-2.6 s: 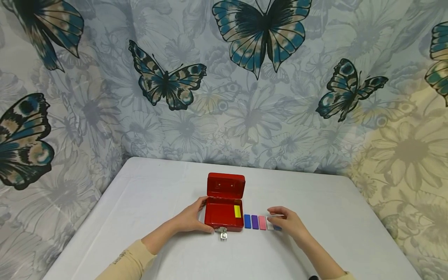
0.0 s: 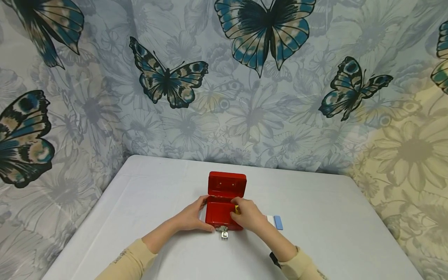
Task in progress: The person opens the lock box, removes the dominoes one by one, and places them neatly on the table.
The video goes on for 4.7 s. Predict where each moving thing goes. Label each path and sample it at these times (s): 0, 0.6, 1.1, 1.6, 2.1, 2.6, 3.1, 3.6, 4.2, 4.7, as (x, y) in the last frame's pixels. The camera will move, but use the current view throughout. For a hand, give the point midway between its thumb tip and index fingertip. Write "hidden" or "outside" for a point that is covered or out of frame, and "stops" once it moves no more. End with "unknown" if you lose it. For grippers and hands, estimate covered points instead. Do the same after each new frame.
yellow domino: (238, 210) (236, 210) (233, 211) (232, 210) (228, 212) (225, 213) (219, 213) (214, 212) stops
right hand: (236, 210) (234, 212) (232, 213) (233, 211) (234, 212) (231, 214) (225, 214) (220, 214) stops

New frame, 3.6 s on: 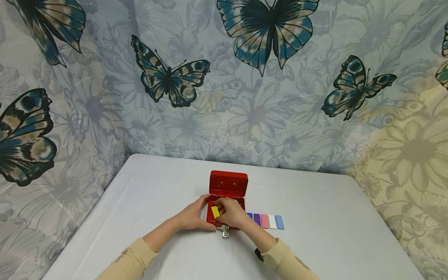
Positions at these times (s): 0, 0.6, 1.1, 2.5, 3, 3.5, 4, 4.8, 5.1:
yellow domino: (216, 212) (214, 212) (214, 212) (217, 209) (219, 207) (225, 206) (231, 206) (246, 208) (254, 209)
right hand: (221, 214) (218, 214) (218, 214) (222, 213) (225, 209) (231, 208) (237, 207) (253, 209) (260, 209)

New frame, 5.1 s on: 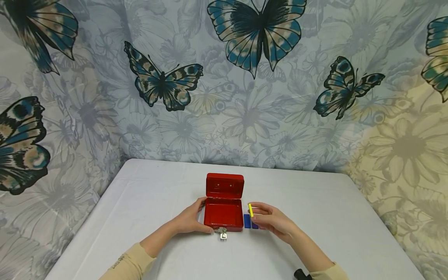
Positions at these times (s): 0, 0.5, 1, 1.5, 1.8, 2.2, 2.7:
yellow domino: (251, 210) (262, 211) (275, 214) (284, 217) (286, 219) (286, 221) hidden
right hand: (257, 210) (268, 212) (281, 215) (290, 218) (292, 220) (292, 222) unknown

